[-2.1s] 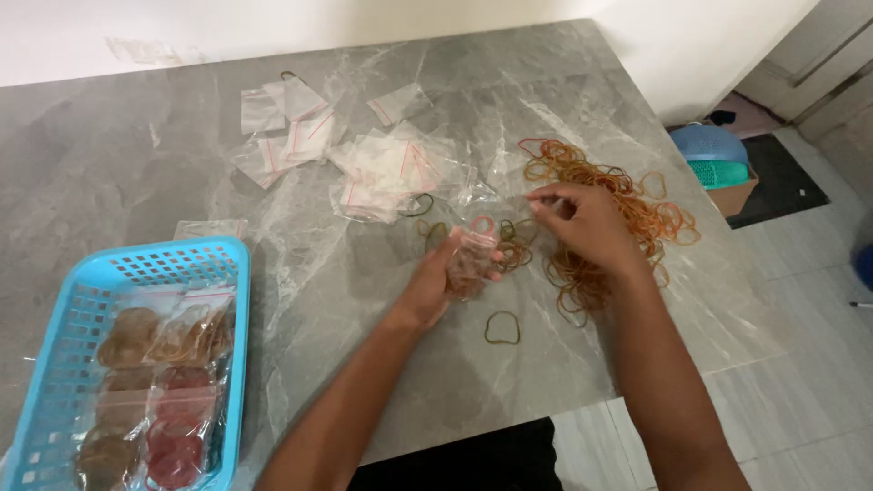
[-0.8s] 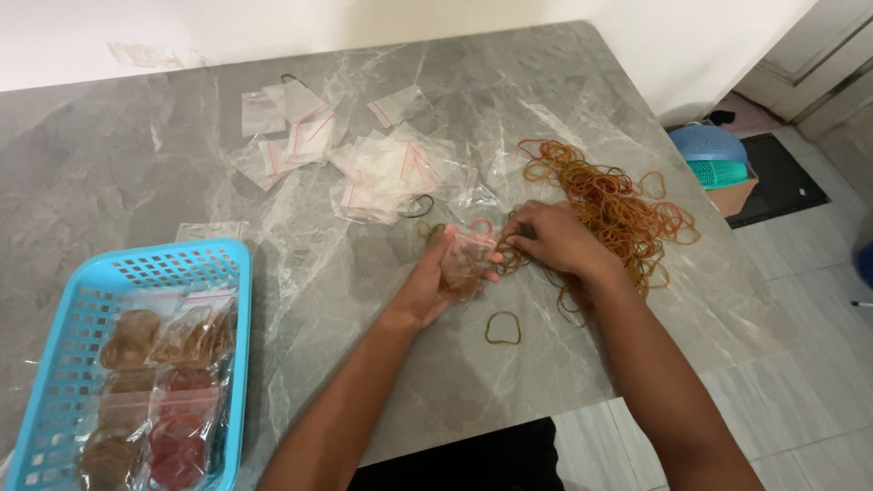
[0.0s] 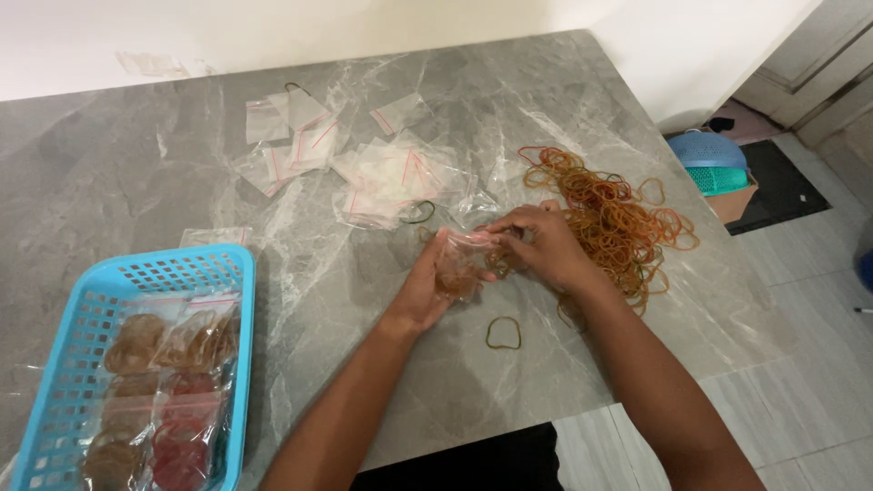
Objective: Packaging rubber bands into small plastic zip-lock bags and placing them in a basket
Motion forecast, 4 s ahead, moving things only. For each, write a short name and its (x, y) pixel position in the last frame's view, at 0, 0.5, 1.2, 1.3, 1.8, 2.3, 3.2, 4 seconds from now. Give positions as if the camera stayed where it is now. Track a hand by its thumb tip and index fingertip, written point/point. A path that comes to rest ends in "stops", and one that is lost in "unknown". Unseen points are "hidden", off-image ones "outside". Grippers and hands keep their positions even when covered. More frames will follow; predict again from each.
tan rubber band: hidden hidden (497, 259) (496, 259) (509, 209) hidden hidden hidden
left hand: (443, 226)/(486, 236) (424, 220)/(474, 231) (442, 229)/(488, 244) (443, 231)/(487, 244) (452, 232)/(477, 240) (481, 242)/(481, 274) (477, 244)/(491, 259) (439, 221)/(481, 237)
right hand: (490, 241)/(488, 232) (506, 245)/(493, 228) (501, 273)/(498, 275) (499, 279)/(499, 280) (504, 224)/(502, 219) (477, 257)/(468, 263) (469, 282)/(468, 281) (518, 244)/(516, 235)

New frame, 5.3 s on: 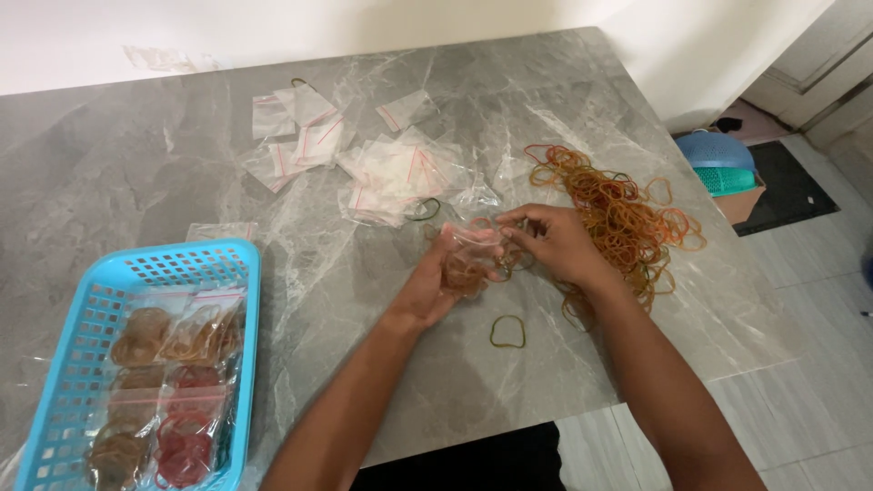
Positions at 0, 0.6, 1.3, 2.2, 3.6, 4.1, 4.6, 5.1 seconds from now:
left hand: (443, 224)/(492, 235) (430, 218)/(484, 237) (481, 239)/(500, 244) (480, 239)/(488, 268) (478, 242)/(475, 242) (471, 247)/(464, 239) (477, 249)/(474, 247) (477, 249)/(471, 247)
right hand: (503, 233)/(498, 220) (496, 267)/(483, 267) (490, 239)/(484, 234) (485, 275)/(476, 267) (492, 241)/(491, 239) (490, 241)/(489, 236) (485, 243)/(489, 238) (483, 242)/(488, 242)

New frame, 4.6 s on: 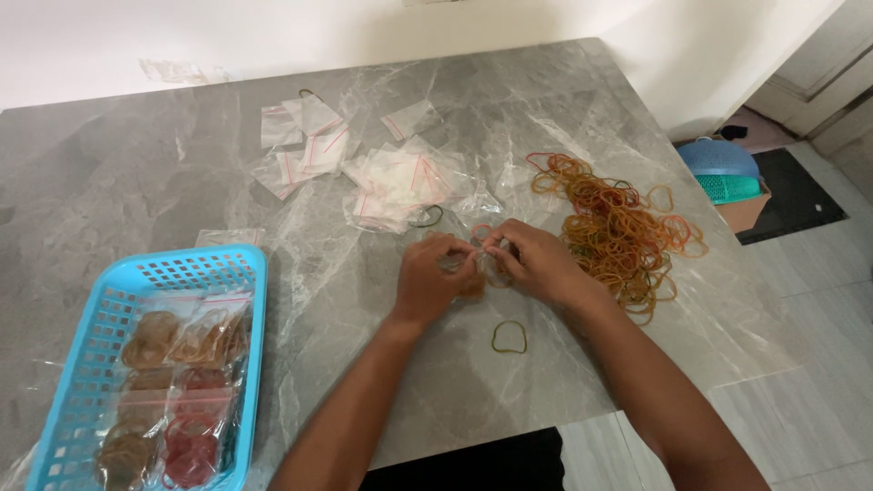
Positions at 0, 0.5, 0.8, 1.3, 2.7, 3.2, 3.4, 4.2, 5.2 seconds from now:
zip bag of brown rubber bands: (476, 273) (477, 271) (496, 257) (501, 255) (500, 256) (495, 251) (485, 248) (486, 256) (440, 261)
left hand: (478, 254)/(474, 252) (478, 254)/(472, 252) (470, 249)/(465, 248) (494, 263)/(484, 266) (494, 264)/(489, 268) (479, 256)/(476, 259) (464, 244)/(464, 247) (476, 244)/(464, 249) (392, 292)/(404, 289)
right hand: (485, 248)/(489, 243) (483, 247)/(488, 247) (507, 230)/(512, 230) (519, 216)/(514, 227) (509, 219)/(508, 229) (508, 220)/(512, 226) (500, 223)/(500, 220) (489, 231)/(494, 233) (472, 231)/(475, 227)

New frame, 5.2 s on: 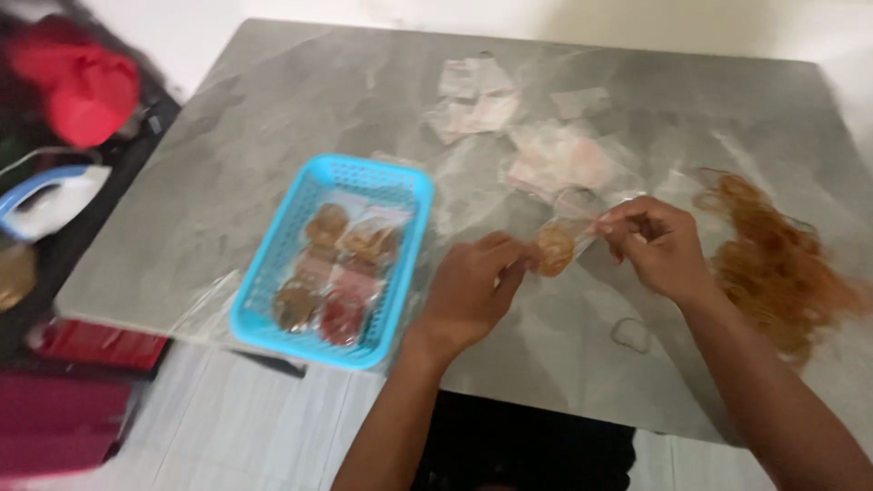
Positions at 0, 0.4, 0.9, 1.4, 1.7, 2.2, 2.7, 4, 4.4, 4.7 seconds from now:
zip bag of brown rubber bands: (562, 244) (395, 273) (352, 315) (319, 267) (302, 276) (276, 289) (299, 274) stops
zip bag of tan rubber bands: (372, 237) (372, 237) (372, 237) (350, 243) (345, 256) (336, 263) (322, 258) (396, 240) stops
left hand: (524, 258)/(537, 258) (396, 300)/(387, 279) (363, 340)/(347, 328) (337, 319)/(311, 284) (347, 320)/(327, 298) (335, 319)/(314, 297) (380, 323)/(359, 297) (518, 212)/(502, 191) (512, 202)/(495, 196) (530, 201)/(520, 189)
right hand: (601, 224)/(606, 220) (449, 274)/(433, 268) (405, 318)/(398, 313) (368, 279)/(365, 263) (371, 273)/(351, 237) (381, 239)/(370, 234) (364, 272)/(369, 260) (508, 229)/(509, 217) (524, 229)/(522, 206) (537, 234)/(538, 211)

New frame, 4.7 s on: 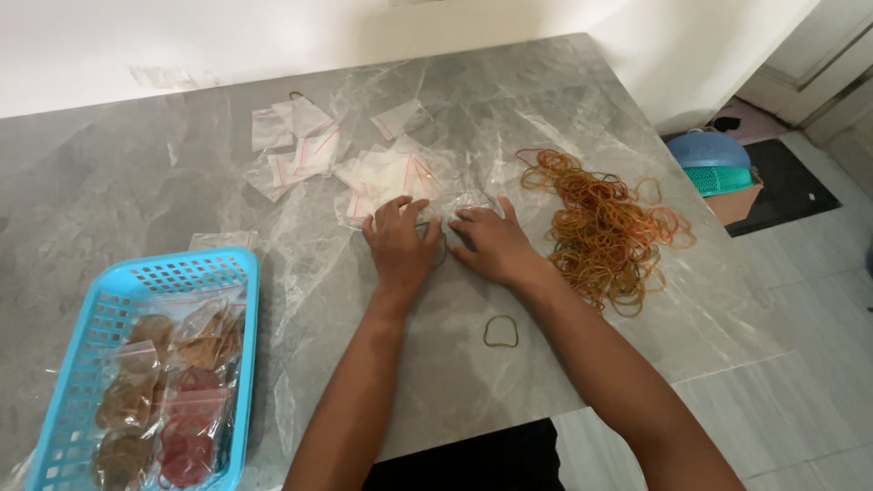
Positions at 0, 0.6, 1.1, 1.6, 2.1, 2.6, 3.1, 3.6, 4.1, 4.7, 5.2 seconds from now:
empty clear zip bag: hidden hidden (505, 209) (490, 234) (492, 222) (487, 231) (508, 225) (505, 229) (495, 227) stops
left hand: (438, 218)/(428, 207) (484, 229)/(474, 208) (493, 222)/(487, 195) (475, 213)/(479, 215) (470, 207)/(476, 209) (469, 208)/(472, 218) (511, 226)/(503, 216) (510, 223)/(503, 217) (492, 217)/(497, 215) (498, 228)/(493, 220) (495, 231)/(494, 222)
right hand: (450, 250)/(451, 225) (495, 227)/(500, 202) (507, 221)/(509, 218) (485, 237)/(482, 225) (525, 213)/(516, 202) (512, 221)/(506, 216) (512, 220)/(520, 214) (504, 229)/(504, 221) (504, 228)/(499, 221) (506, 229)/(505, 221) (501, 233)/(498, 229)

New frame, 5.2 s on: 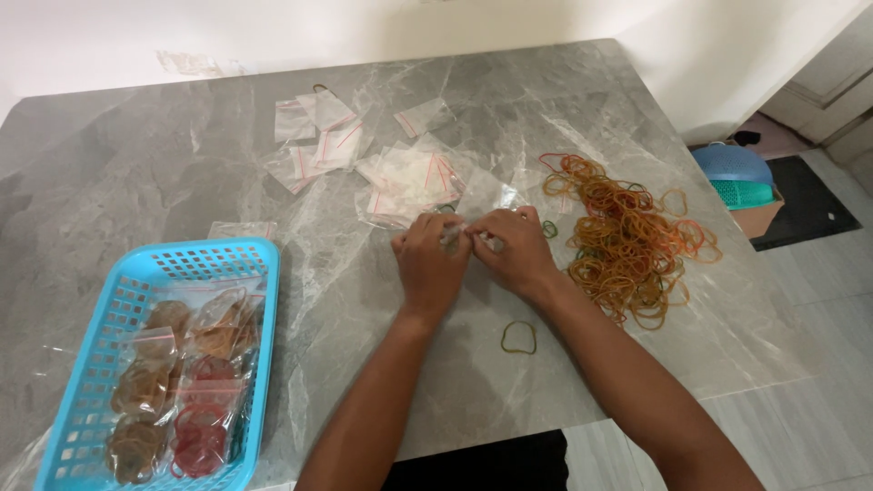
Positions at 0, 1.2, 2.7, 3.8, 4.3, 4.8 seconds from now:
empty clear zip bag: (467, 232) (472, 223) (466, 220) (488, 207) (490, 210) (488, 222)
left hand: (465, 233)/(462, 224) (462, 242)/(460, 241) (461, 245)/(459, 231) (481, 240)/(476, 215) (485, 243)/(482, 212) (500, 266)/(480, 210)
right hand: (471, 235)/(468, 231) (492, 234)/(485, 231) (490, 227)/(497, 216) (511, 209)/(517, 214) (504, 214)/(512, 220) (495, 226)/(508, 238)

